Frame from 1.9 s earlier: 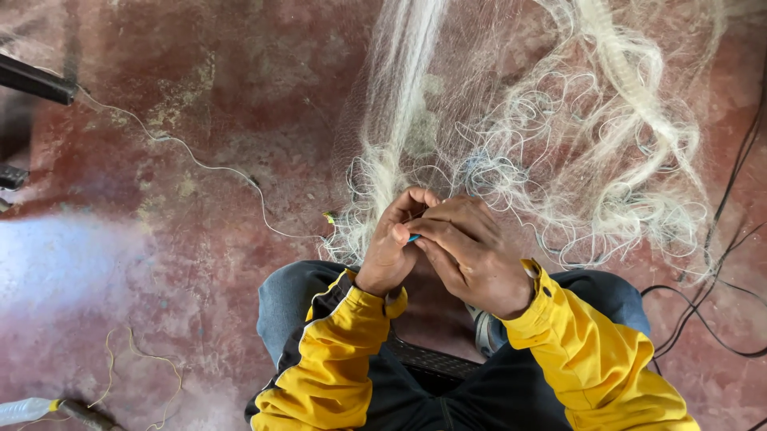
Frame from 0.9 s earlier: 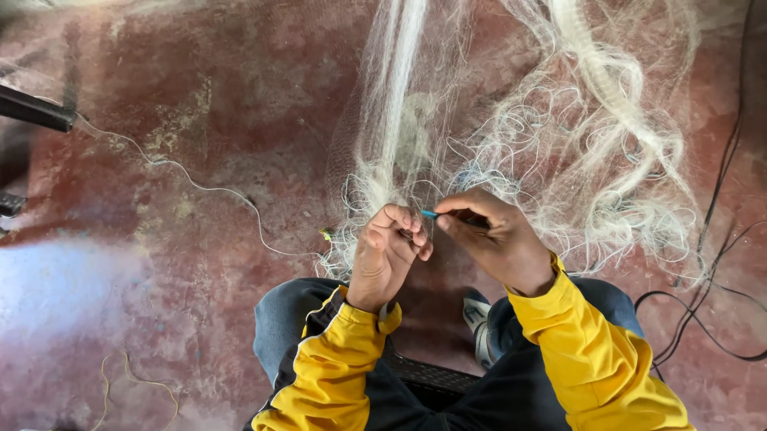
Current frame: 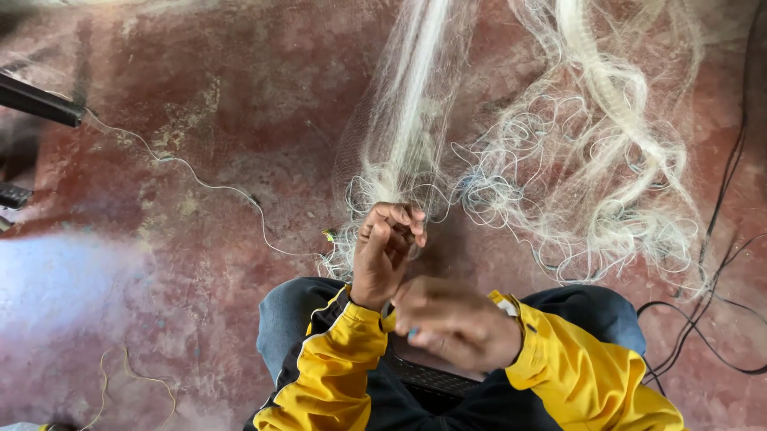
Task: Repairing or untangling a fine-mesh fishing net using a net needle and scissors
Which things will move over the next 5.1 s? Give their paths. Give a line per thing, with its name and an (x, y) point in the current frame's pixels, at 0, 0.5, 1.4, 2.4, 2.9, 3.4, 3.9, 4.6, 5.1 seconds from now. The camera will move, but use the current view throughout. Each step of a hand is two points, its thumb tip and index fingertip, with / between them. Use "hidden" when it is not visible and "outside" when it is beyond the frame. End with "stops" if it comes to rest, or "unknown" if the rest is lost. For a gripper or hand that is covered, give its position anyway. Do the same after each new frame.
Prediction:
blue net needle: (413, 332) (479, 267) (531, 196) (470, 180) (596, 188) (499, 222) (411, 286) (461, 224) (459, 226)
left hand: (379, 226)/(402, 221) (392, 219)/(394, 215) (348, 224)/(340, 226) (422, 243)/(411, 244) (399, 222)/(390, 226) (380, 213)/(370, 219) (417, 223)/(391, 233) (416, 219)/(396, 229) (369, 208)/(369, 221)
right hand: (414, 328)/(404, 324) (460, 288)/(450, 282) (520, 210)/(511, 214) (479, 192)/(475, 169) (641, 185)/(621, 171) (491, 231)/(484, 234) (423, 292)/(392, 274) (464, 233)/(449, 221) (453, 237)/(439, 223)

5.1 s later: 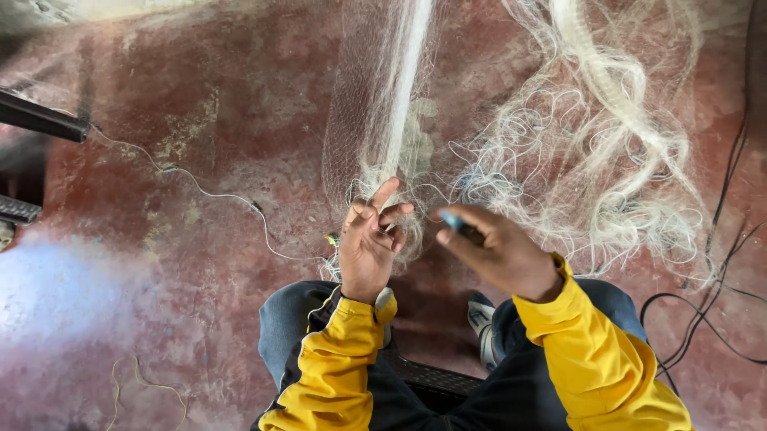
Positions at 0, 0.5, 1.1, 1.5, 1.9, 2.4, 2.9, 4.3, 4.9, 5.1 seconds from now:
blue net needle: (457, 224) (423, 265) (410, 278) (407, 284) (410, 287) (419, 291) (444, 182) (432, 183) (432, 186) (429, 191)
left hand: (367, 209)/(367, 222) (367, 208)/(367, 220) (369, 208)/(366, 221) (370, 209)/(367, 222) (376, 210)/(371, 222) (408, 211)/(378, 229) (382, 178)/(382, 206) (395, 178)/(392, 206) (398, 180)/(393, 210) (408, 186)/(401, 216)
right hand: (451, 236)/(437, 222) (420, 266)/(415, 266) (414, 278)/(403, 276) (412, 283)/(401, 283) (410, 285)/(404, 288) (415, 309)/(393, 297) (459, 189)/(442, 175) (452, 184)/(438, 182) (452, 187)/(439, 184) (436, 194)/(422, 180)

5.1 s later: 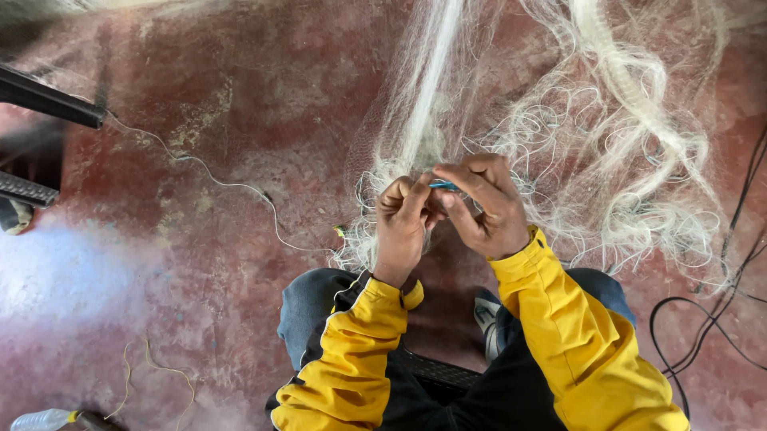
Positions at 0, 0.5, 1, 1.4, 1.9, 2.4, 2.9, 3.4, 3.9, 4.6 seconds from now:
blue net needle: (443, 186) (516, 188) (436, 185) (428, 183) (523, 155) (495, 208) (476, 244) (442, 272) (476, 235) (506, 204)
white fine-mesh fishing net: (415, 129) (408, 128) (409, 130) (407, 129) (403, 128) (397, 128) (397, 128) (403, 128) (395, 129) (392, 133)
left hand: (422, 181)/(414, 210) (410, 174)/(406, 206) (407, 178)/(404, 207) (415, 180)/(407, 211) (391, 172)/(393, 198) (375, 168)/(378, 194) (378, 173)/(372, 198) (401, 178)/(371, 209) (354, 186)/(353, 204) (357, 202)/(358, 207)
right hand: (450, 189)/(437, 174) (521, 195)/(502, 184) (450, 190)/(447, 187) (438, 182)/(426, 177) (520, 166)/(509, 155) (480, 224)/(471, 225) (463, 257)/(454, 265) (420, 286)/(410, 290) (456, 248)/(436, 244) (483, 216)/(472, 208)

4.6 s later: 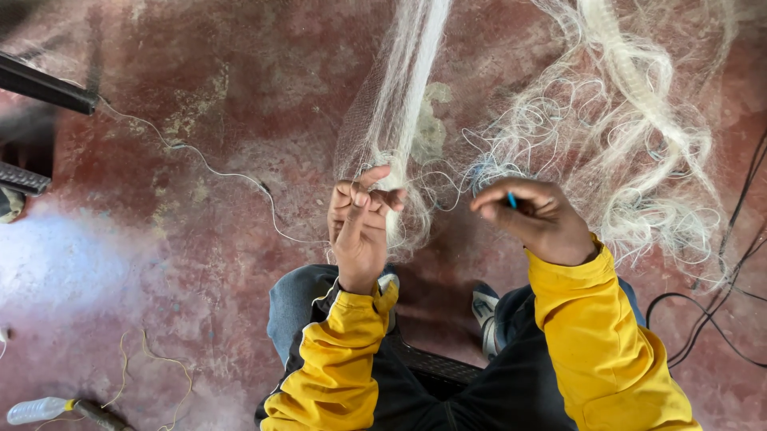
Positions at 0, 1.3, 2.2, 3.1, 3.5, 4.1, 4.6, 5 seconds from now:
blue net needle: (512, 200) (450, 272) (439, 203) (452, 206) (491, 208) (499, 183) (476, 221) (484, 226)
white fine-mesh fishing net: (395, 126) (410, 127) (414, 129) (406, 131) (404, 129) (410, 130) stops
left hand: (359, 197)/(359, 202) (406, 190)/(405, 198) (416, 190)/(414, 210) (420, 199)/(414, 214) (431, 203)/(406, 214) (424, 195)/(401, 211) stops
right hand: (488, 213)/(477, 204) (445, 274)/(432, 273) (454, 207)/(444, 202) (456, 211)/(445, 198) (499, 208)/(487, 202) (490, 198)/(479, 182) (461, 232)/(454, 230) (462, 238)/(455, 234)

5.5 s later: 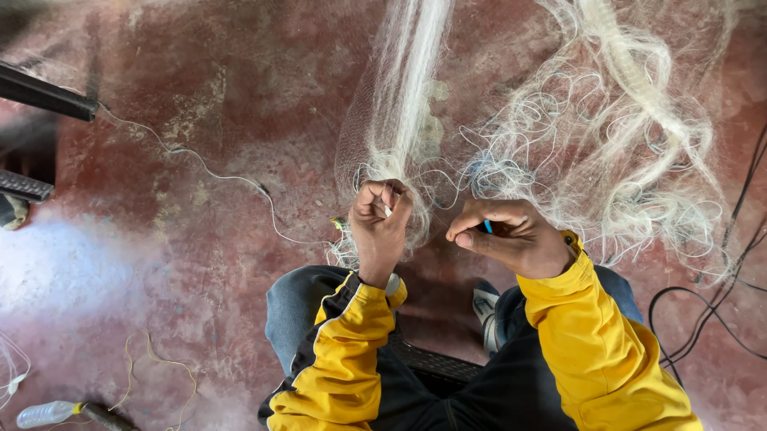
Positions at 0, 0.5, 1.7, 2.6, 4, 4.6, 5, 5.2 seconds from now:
blue net needle: (488, 226) (475, 221) (435, 197) (445, 211) (463, 219) (460, 249) (477, 254) (476, 249)
left hand: (412, 194)/(389, 215) (406, 195)/(386, 218) (396, 187)/(400, 212) (402, 187)/(403, 210) (399, 179)/(392, 203) (411, 183)/(387, 208) (416, 184)/(387, 214) (407, 179)/(392, 202)
right hand: (459, 239)/(450, 237) (460, 236)/(441, 226) (446, 198)/(438, 190) (462, 213)/(447, 204) (448, 230)/(437, 222) (445, 261)/(434, 263) (447, 273)/(432, 278) (448, 265)/(434, 266)

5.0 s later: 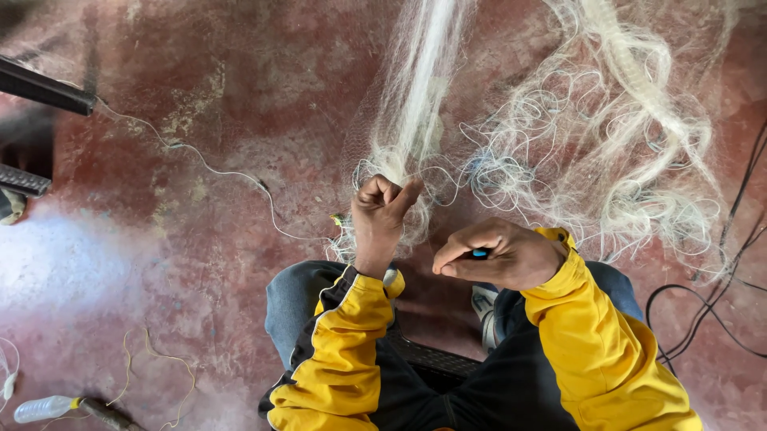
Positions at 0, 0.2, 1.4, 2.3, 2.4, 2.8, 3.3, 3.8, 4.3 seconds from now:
blue net needle: (479, 253) (478, 248) (445, 207) (499, 222) (505, 215) (523, 214) (441, 211) (435, 224) (404, 220)
left hand: (417, 183)/(388, 212) (409, 178)/(393, 201) (437, 228)/(410, 209) (415, 191)/(388, 195) (415, 187)/(390, 197) (411, 184)/(387, 197) (423, 197)/(426, 192) (405, 187)/(415, 189) (370, 184)/(384, 187)
right hand: (449, 271)/(434, 276) (450, 264)/(436, 264) (454, 200)/(451, 203) (478, 234)/(465, 242) (486, 226)/(466, 232) (490, 221)/(468, 225) (443, 210)/(429, 215) (426, 207)/(413, 210) (537, 292)/(523, 256)

